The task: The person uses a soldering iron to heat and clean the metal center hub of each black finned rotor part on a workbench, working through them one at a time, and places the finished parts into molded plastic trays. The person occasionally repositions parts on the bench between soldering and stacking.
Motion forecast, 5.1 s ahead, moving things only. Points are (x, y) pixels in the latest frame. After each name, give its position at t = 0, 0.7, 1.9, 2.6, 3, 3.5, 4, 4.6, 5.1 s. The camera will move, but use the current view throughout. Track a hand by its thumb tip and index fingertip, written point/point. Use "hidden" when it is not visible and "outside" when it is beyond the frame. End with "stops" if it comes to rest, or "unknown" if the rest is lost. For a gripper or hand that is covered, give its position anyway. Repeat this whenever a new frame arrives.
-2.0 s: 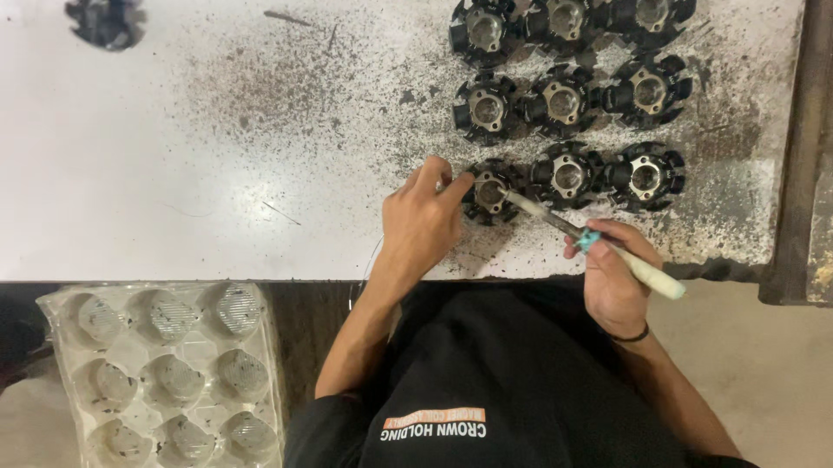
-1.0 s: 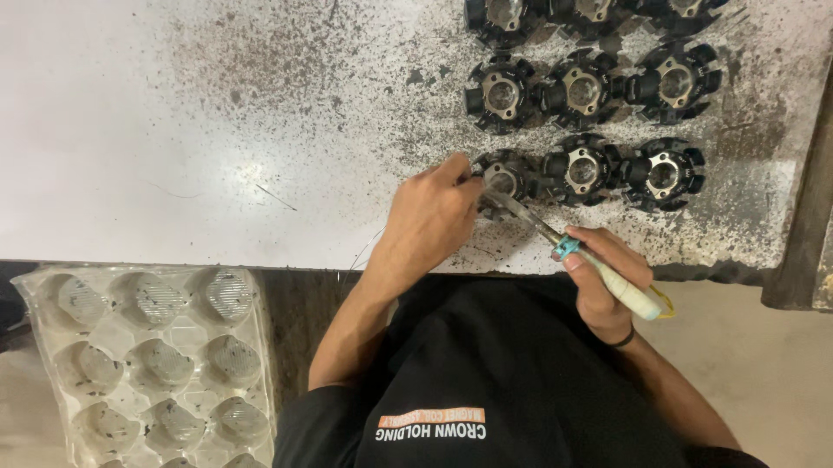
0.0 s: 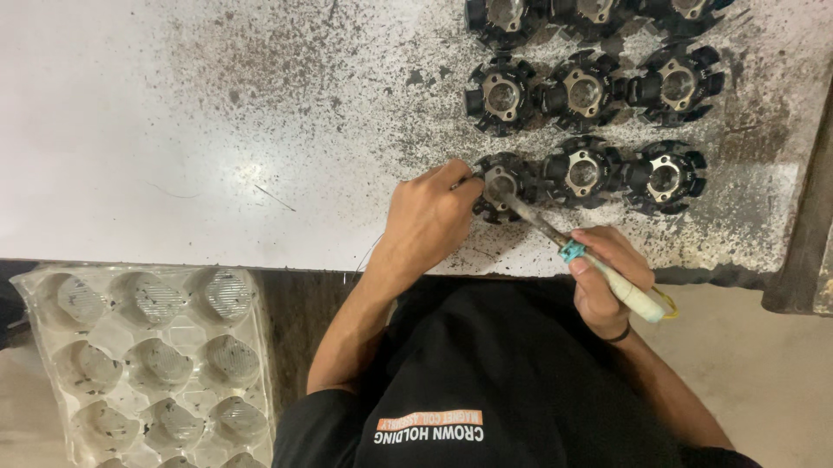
soldering iron with cream handle and teal collar: (575, 252) (634, 241) (679, 234) (656, 218) (589, 152) (583, 156) (589, 148) stops
thin solder wire: (366, 254) hidden (452, 264) (402, 245) hidden hidden hidden hidden hidden
left hand: (457, 201)/(478, 186) (483, 202)/(482, 183) (523, 261)/(510, 239) (400, 202)/(404, 204) (457, 82)/(480, 68) (465, 115)/(475, 107) (473, 105)/(483, 101) (475, 116)/(480, 109) (476, 113)/(479, 103)
right hand: (579, 263)/(577, 234) (649, 261)/(643, 227) (742, 282)/(696, 220) (680, 231)/(674, 194) (598, 152)/(591, 130) (594, 159)/(587, 136) (600, 150)/(591, 131) (610, 149)/(601, 127) (603, 153)/(593, 136)

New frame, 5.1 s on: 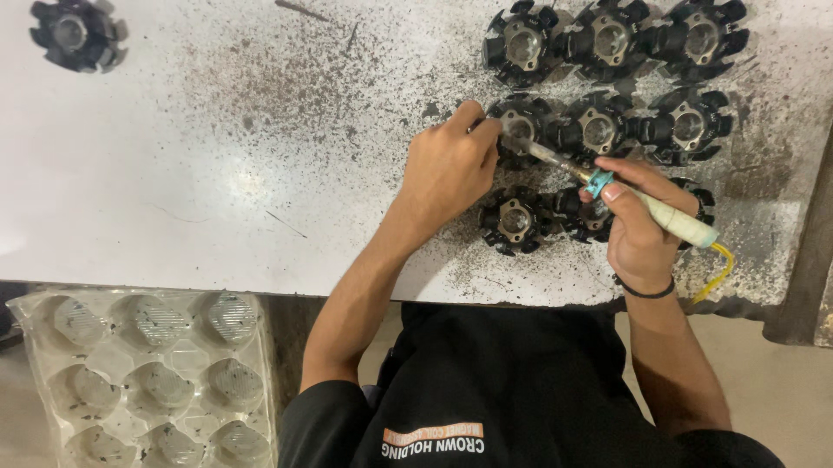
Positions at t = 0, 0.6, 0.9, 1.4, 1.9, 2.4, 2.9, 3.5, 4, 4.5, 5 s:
soldering iron with cream handle and teal collar: (601, 183) (619, 71) (607, 83) (605, 86) (607, 86) (603, 86) outside outside outside outside outside
thin solder wire: hidden (392, 267) (387, 270) (390, 265) (393, 266) (391, 265) (415, 195) (397, 208) (398, 217) (403, 212) (409, 216)
left hand: (488, 143)/(491, 134) (474, 2)/outside (476, 59)/(488, 47) (480, 56)/(493, 48) (482, 58)/(495, 51) (485, 52)/(490, 45) outside outside outside outside outside
right hand: (614, 187)/(603, 170) (632, 69)/(627, 52) (616, 83)/(609, 64) (615, 84)/(607, 67) (622, 83)/(615, 66) (614, 90)/(608, 68) outside outside outside outside outside

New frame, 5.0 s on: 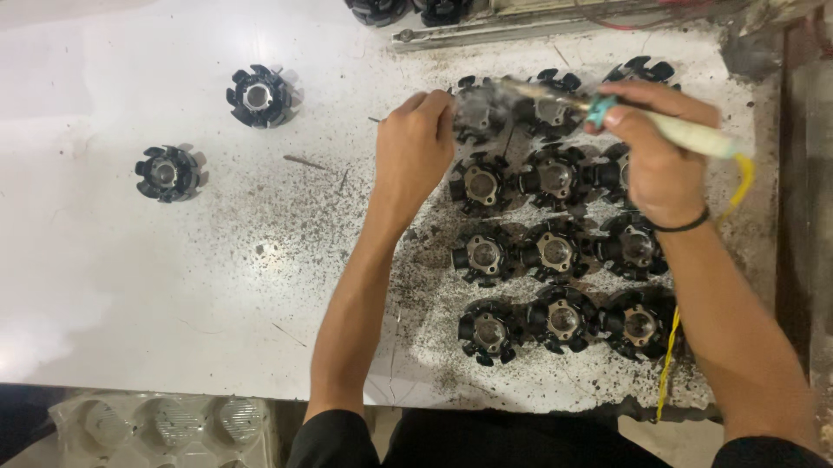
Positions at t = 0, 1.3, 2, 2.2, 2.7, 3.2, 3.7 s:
soldering iron with cream handle and teal collar: (604, 110) (625, 144) (626, 145) (626, 146) (648, 203) (627, 218) (630, 218)
thin solder wire: (394, 331) (411, 348) (415, 346) (413, 349) (409, 350) stops
left hand: (456, 103)/(458, 100) (514, 115)/(525, 110) (518, 116)/(521, 118) (514, 116)/(520, 113) (511, 152)/(521, 141) (523, 181)/(527, 176) (524, 183)/(532, 180)
right hand: (606, 115)/(600, 99) (637, 147)/(628, 130) (640, 147)/(632, 128) (637, 150)/(629, 131) (663, 200)/(657, 178) (636, 220)/(632, 200) (639, 220)/(632, 202)

